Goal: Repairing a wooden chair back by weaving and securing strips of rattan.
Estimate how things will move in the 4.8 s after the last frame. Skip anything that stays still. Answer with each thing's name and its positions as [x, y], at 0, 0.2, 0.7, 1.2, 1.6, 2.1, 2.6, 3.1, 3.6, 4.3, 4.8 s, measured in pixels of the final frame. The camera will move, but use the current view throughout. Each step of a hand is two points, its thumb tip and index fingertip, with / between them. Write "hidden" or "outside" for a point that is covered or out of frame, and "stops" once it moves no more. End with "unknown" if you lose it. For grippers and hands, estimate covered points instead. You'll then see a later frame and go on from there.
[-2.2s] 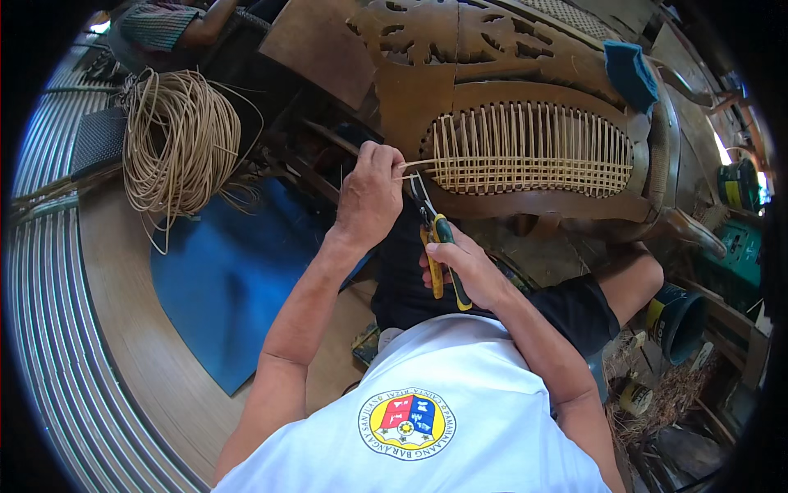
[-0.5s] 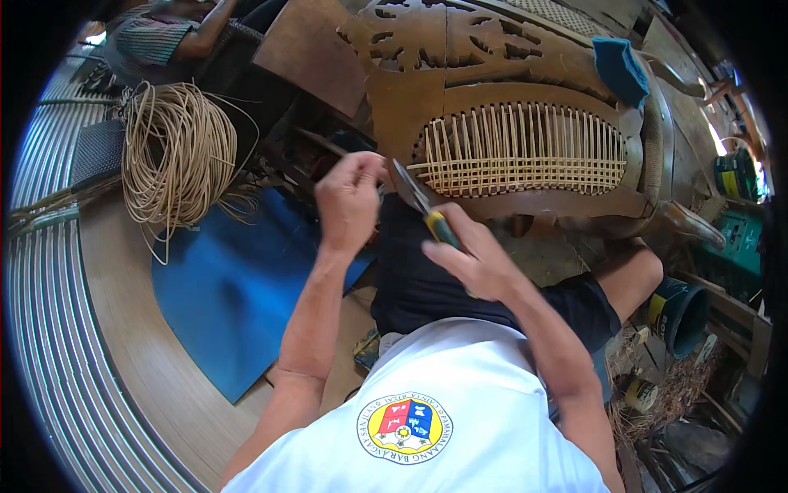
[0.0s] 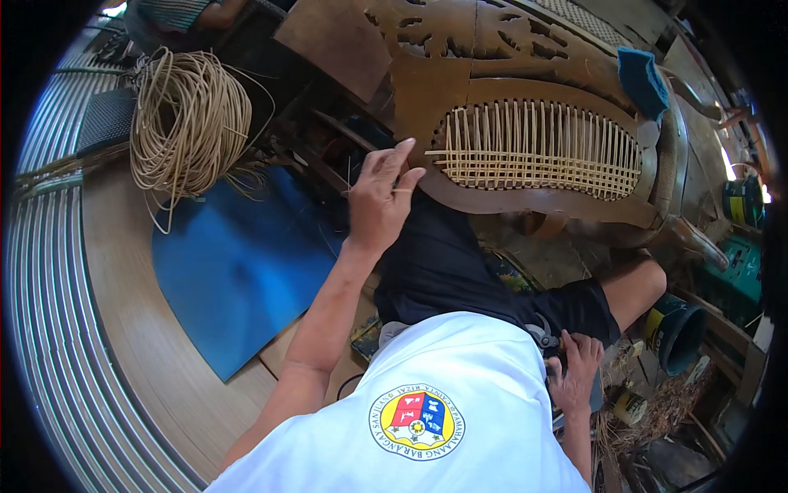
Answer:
short rattan piece: [401, 190] [422, 187] hidden hidden hidden hidden hidden hidden hidden hidden hidden
left hand: [415, 169]/[410, 152] [426, 162]/[423, 144] [425, 153]/[419, 151] [429, 154]/[422, 153] [428, 153]/[423, 154] [425, 153]/[418, 150] [399, 164]/[391, 166] [418, 151]/[417, 142] [420, 153]/[418, 145] [420, 145]/[423, 147] [419, 145]/[424, 148]
right hand: [552, 363]/[568, 332] [562, 350]/[567, 338] [477, 167]/[473, 145] [450, 160]/[443, 152] [450, 164]/[442, 154] [447, 155]/[448, 151] [441, 157]/[445, 149] [450, 149]/[449, 144] [442, 155]/[439, 148] [450, 146]/[452, 143] [441, 144]/[449, 140]

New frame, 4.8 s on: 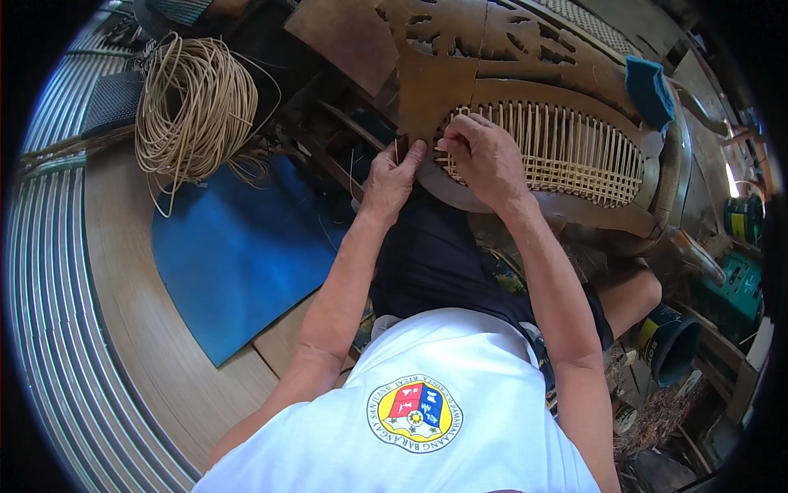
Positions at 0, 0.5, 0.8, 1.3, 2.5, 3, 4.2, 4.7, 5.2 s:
left hand: [422, 142]/[427, 145] [422, 141]/[427, 144] [436, 147]/[429, 141] [428, 146]/[423, 144] [422, 144]/[426, 146] [438, 144]/[422, 141] stops
right hand: [444, 142]/[452, 138] [443, 144]/[450, 136] [461, 146]/[458, 139] [550, 166]/[550, 163] [466, 167]/[460, 152] [448, 190]/[447, 154] [455, 159]/[449, 148] [454, 162]/[449, 148] [478, 148]/[471, 132]

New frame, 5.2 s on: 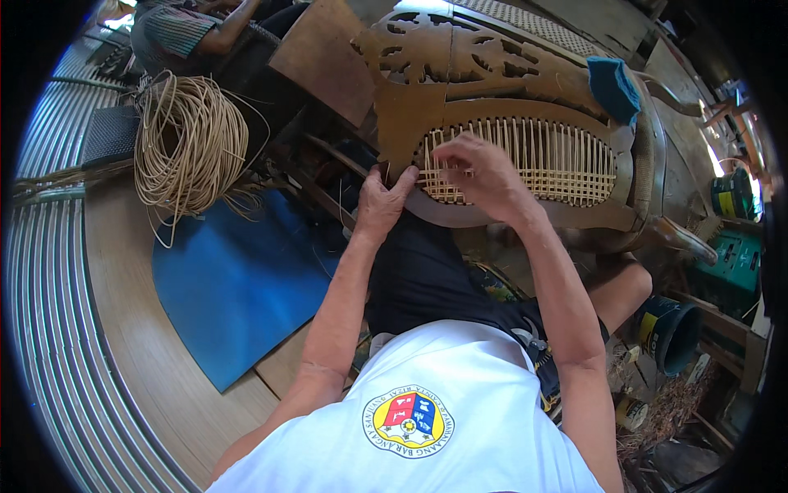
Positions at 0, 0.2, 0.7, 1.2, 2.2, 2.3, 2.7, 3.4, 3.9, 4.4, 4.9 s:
short rattan piece: hidden hidden [409, 187] [413, 186] [415, 180] [414, 178] [365, 193] [411, 203] [408, 180] [414, 186] [406, 168]
left hand: [413, 168]/[401, 162] [415, 171]/[394, 165] [413, 181]/[417, 168] [413, 186]/[421, 172] [412, 186]/[424, 168] [414, 187]/[424, 170] [386, 185]/[386, 174] [414, 181]/[420, 168] [411, 185]/[418, 174] [411, 187]/[421, 177] [413, 176]/[419, 167]
right hand: [453, 167]/[445, 153] [466, 168]/[458, 159] [456, 184]/[451, 176] [449, 173]/[448, 168] [447, 179]/[443, 170] [451, 181]/[445, 171] [597, 217]/[597, 210] [494, 229]/[494, 222] [446, 186]/[441, 179] [446, 184]/[441, 179] [444, 168]/[439, 163]

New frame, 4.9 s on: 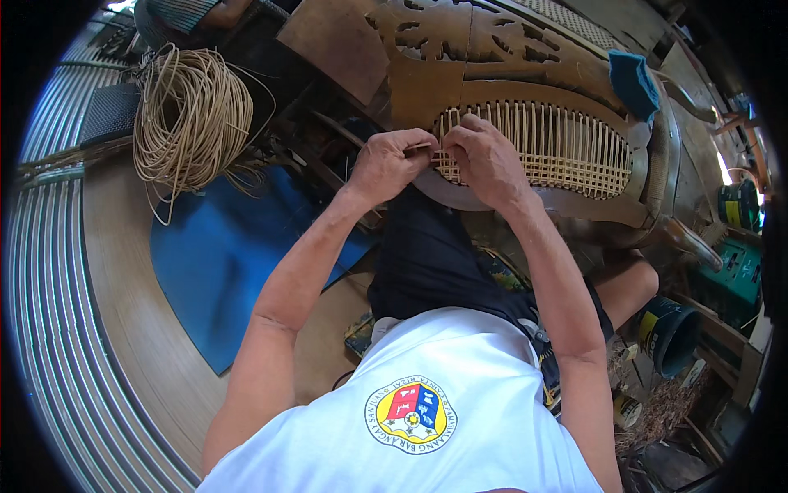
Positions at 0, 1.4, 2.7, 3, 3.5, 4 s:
long rattan strip: hidden [494, 199] [633, 271] [612, 278] [587, 269] [622, 279]
left hand: [425, 156]/[432, 147] [352, 141]/[370, 116] [509, 153]/[502, 153] [549, 203]/[546, 201] [571, 175]/[566, 169] [572, 211]/[565, 209]
right hand: [458, 149]/[453, 144] [641, 274]/[639, 270] [680, 344]/[679, 343] [657, 361]/[665, 365] [534, 396]/[530, 398] [642, 322]/[664, 309]

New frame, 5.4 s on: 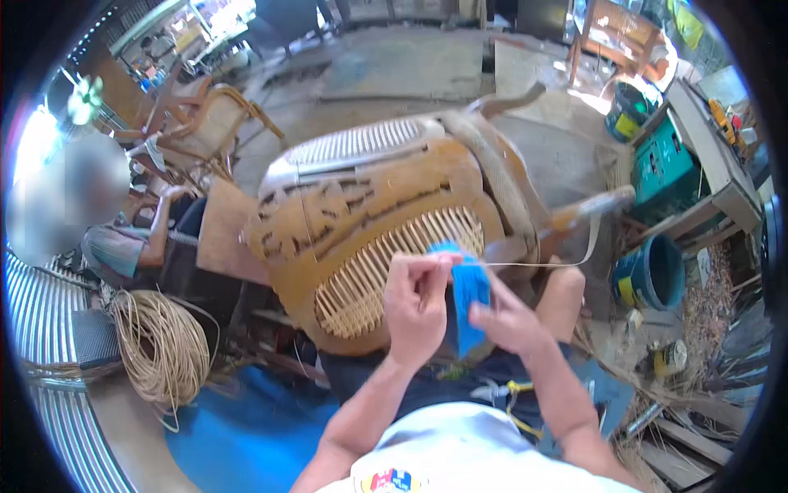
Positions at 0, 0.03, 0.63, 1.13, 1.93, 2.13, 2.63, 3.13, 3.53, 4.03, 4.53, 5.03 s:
blue sponge: [467, 293] [464, 285] [519, 261] [459, 137] [447, 162] stops
long rattan strip: [554, 265] [548, 286] [449, 267] [289, 313] [408, 317] [424, 324] [470, 313] [486, 314] [498, 312] [562, 323] [552, 335] [561, 332]
left hand: [451, 262]/[443, 264] [455, 266]/[447, 268] [292, 310]/[291, 314] [201, 383]/[197, 378] [274, 325]/[274, 332] [294, 347]/[294, 350] [327, 355]/[323, 358] [341, 355]/[335, 357] [360, 345]/[353, 347] [448, 316]/[441, 316] [528, 330]/[524, 327] [453, 309]/[450, 308]
right hand: [484, 302]/[458, 254] [480, 300]/[457, 250] [540, 231]/[529, 228] [459, 141]/[476, 120] [508, 305]/[508, 306] [580, 275]/[583, 277] [595, 252]/[595, 252] [611, 256]/[613, 259] [636, 263]/[636, 260] [693, 313]/[693, 311] [564, 328]/[581, 301] [644, 340]/[645, 339]

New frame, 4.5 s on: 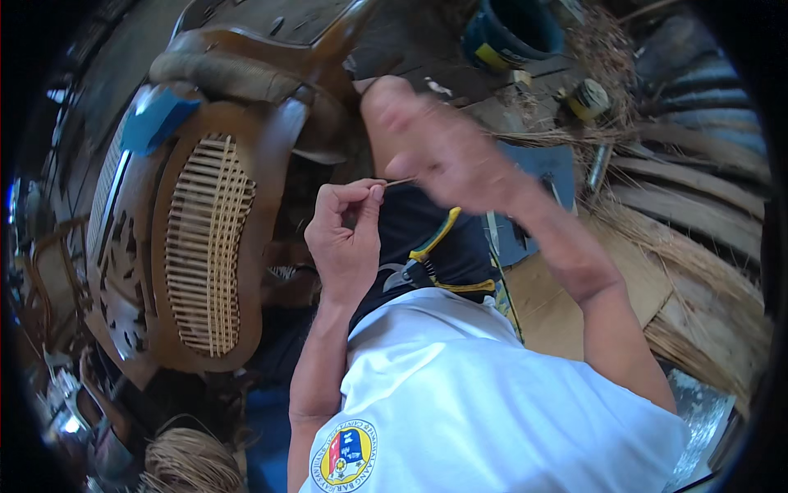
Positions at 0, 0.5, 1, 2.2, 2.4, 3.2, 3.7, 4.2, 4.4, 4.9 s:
yellow and green handled cutters: [421, 265] [421, 265] [421, 265] [493, 223] [524, 201] [495, 217] [495, 217] [495, 217] hidden hidden
long rattan strip: [401, 181] [418, 161] [439, 160] [377, 113] [376, 102] [356, 120] [363, 96] [419, 63] [433, 40] [370, 106]
white-handled knife: [553, 191] [553, 191] [553, 191] [553, 191] [553, 191] [553, 191] [553, 191] [547, 179] [494, 191] [361, 242]
left hand: [367, 197]/[358, 197] [270, 247]/[268, 249] [362, 214]/[365, 210] [333, 202]/[334, 204] [325, 206]/[325, 207] [339, 209]/[338, 208] [313, 189]/[311, 183] [342, 178]/[347, 183] [357, 168]/[359, 172] [325, 246]/[330, 238]
right hand: [412, 161]/[408, 112] [547, 102]/[547, 99] [570, 155]/[576, 152] [524, 250]/[517, 253] [512, 229]/[509, 231] [531, 194]/[533, 185] [525, 201]/[532, 195] [548, 175]/[539, 174] [496, 179]/[480, 173] [343, 229]/[330, 221]

